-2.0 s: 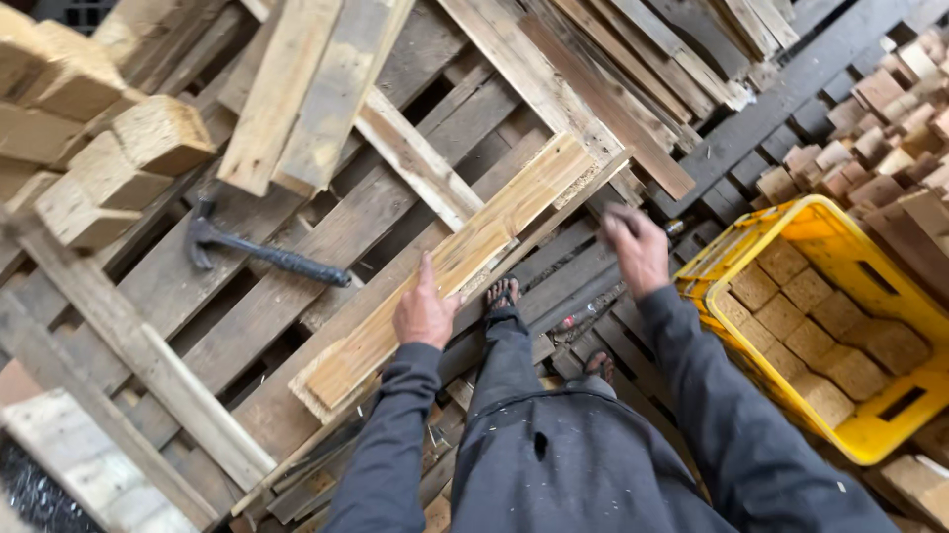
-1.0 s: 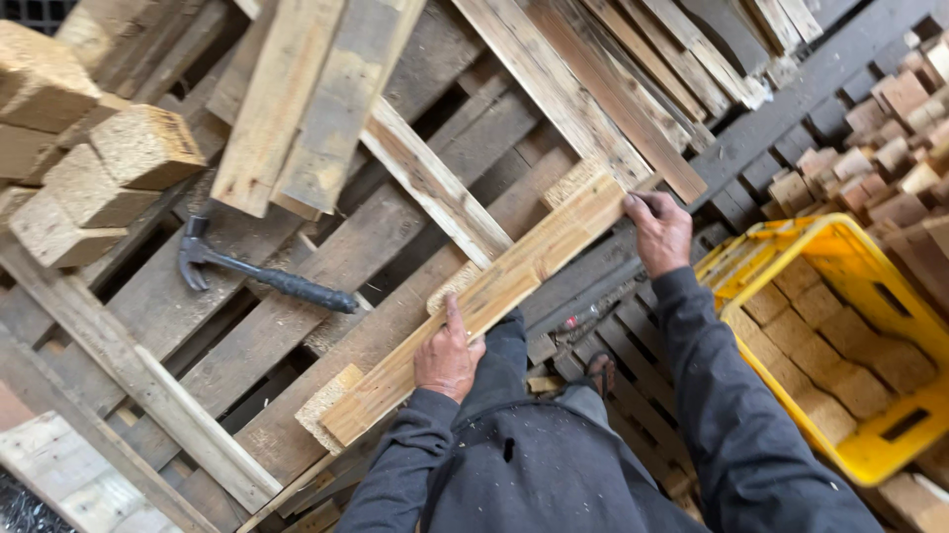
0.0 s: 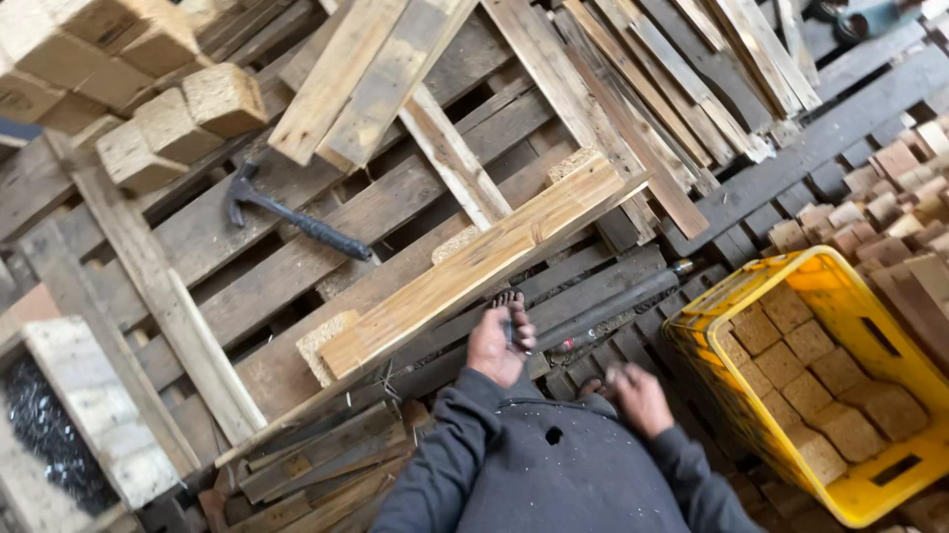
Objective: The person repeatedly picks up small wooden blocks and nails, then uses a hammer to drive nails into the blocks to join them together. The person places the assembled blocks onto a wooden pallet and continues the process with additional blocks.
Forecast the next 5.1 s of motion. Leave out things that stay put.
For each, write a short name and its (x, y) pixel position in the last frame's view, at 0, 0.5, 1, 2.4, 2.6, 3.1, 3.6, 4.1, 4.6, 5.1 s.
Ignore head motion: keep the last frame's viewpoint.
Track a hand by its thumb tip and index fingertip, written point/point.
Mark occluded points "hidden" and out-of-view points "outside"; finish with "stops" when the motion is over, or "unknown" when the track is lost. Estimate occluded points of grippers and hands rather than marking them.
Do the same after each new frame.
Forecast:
claw hammer with black grip: (289, 216) (289, 216) (278, 211) (651, 327) (633, 301) (665, 273) (835, 296) (720, 317) (932, 361) (712, 225)
bunch of metal nails: (513, 329) (534, 367) (354, 330) (557, 198) (569, 196) (575, 194) (558, 176) (554, 176) (543, 206) (545, 202)
left hand: (506, 305)/(518, 305) (518, 339)/(526, 333) (366, 331)/(364, 327) (580, 197)/(576, 193) (590, 195)/(584, 190) (607, 206)/(608, 196) (571, 169)/(571, 165) (588, 171)/(574, 158) (592, 232)/(556, 189) (555, 203)/(546, 190)
right hand: (599, 356)/(597, 355) (612, 332)/(603, 324) (342, 249)/(343, 215) (613, 376)/(615, 380) (606, 349)/(607, 353) (632, 323)/(625, 327) (684, 321)/(682, 301) (670, 361)/(660, 361) (842, 428)/(787, 376) (704, 286)/(691, 308)

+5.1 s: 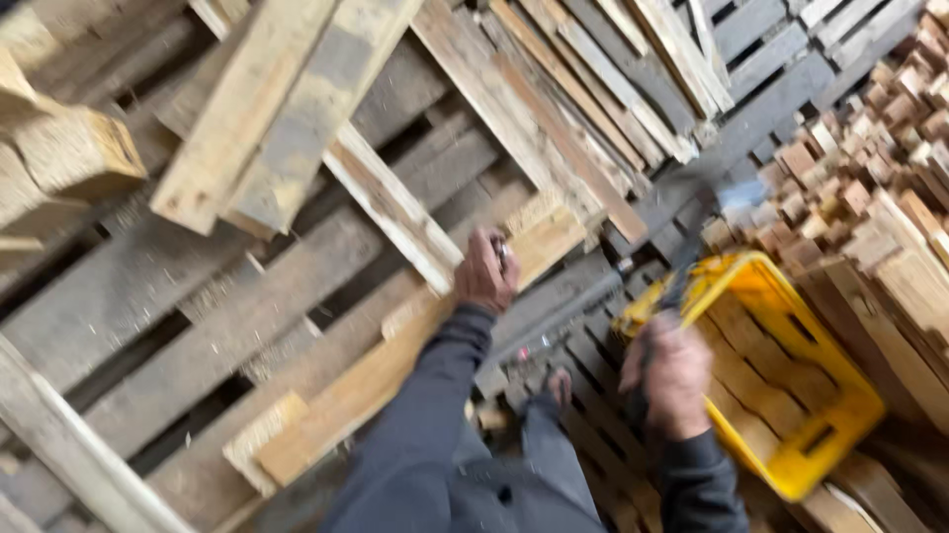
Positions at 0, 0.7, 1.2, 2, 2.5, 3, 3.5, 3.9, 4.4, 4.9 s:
claw hammer with black grip: (679, 281) (682, 332) (533, 367) (563, 333) (611, 198) (554, 187) (536, 282) (617, 157) (600, 211) (578, 320)
bunch of metal nails: (500, 247) (479, 254) (438, 266) (481, 258) (484, 266) (477, 274) (454, 293) (470, 280) (488, 268) (485, 262)
left hand: (511, 249)/(500, 235) (484, 249)/(484, 232) (454, 260)/(447, 258) (494, 252)/(491, 252) (498, 259)/(493, 262) (490, 270)/(488, 270) (467, 287)/(463, 288) (481, 272)/(478, 272) (502, 262)/(490, 258) (506, 253)/(500, 254)
right hand: (670, 334)/(658, 354) (624, 375)/(612, 368) (553, 406)/(563, 401) (557, 374)/(556, 387) (613, 255)/(613, 270) (576, 234)/(587, 254) (557, 316)/(566, 338) (625, 228)/(611, 240) (613, 277)/(615, 296) (578, 371)/(580, 388)

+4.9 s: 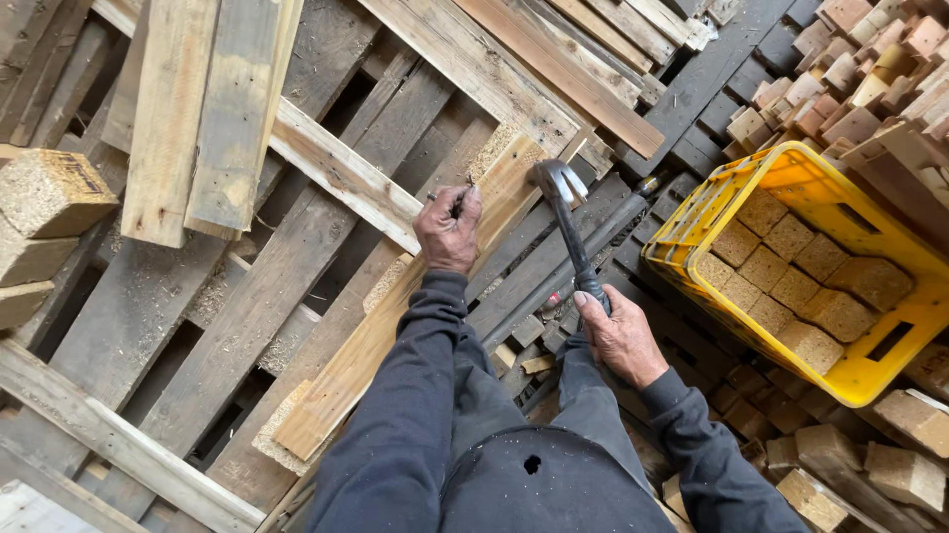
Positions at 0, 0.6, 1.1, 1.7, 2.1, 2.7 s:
claw hammer with black grip: (574, 247) (606, 258) (859, 301) (878, 306) (845, 266) (558, 234)
bunch of metal nails: (457, 204) (480, 183) (449, 166) (429, 157) (427, 156) (438, 178)
left hand: (476, 190)/(472, 192) (515, 182)/(511, 169) (455, 154)/(458, 134) (427, 143)/(429, 131) (422, 138)/(427, 132) (439, 167)/(448, 173)
right hand: (580, 301)/(587, 318) (598, 321)/(594, 326) (727, 327)/(676, 287) (765, 265)/(730, 277) (804, 329)/(712, 271) (554, 276)/(576, 282)

